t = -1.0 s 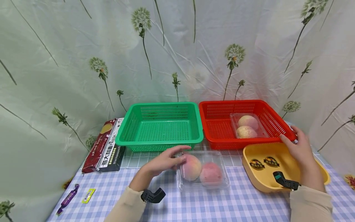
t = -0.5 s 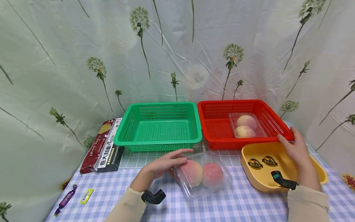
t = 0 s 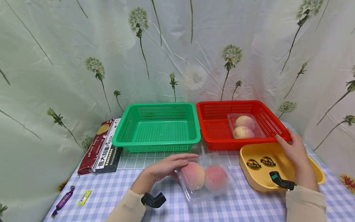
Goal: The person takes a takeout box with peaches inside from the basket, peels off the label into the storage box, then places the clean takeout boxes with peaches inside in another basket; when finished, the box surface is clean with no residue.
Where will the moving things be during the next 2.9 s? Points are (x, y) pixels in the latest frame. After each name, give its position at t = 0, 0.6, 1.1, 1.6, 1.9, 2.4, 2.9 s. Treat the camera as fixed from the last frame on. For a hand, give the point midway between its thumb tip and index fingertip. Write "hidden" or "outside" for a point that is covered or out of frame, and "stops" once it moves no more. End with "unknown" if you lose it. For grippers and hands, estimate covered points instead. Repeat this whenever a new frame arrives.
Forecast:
clear plastic takeout box with two peaches: (206, 178) (214, 162) (217, 124) (222, 118) (222, 121) (225, 122) (223, 126)
left hand: (192, 161) (195, 146) (201, 116) (215, 112) (221, 114) (219, 120) (221, 121)

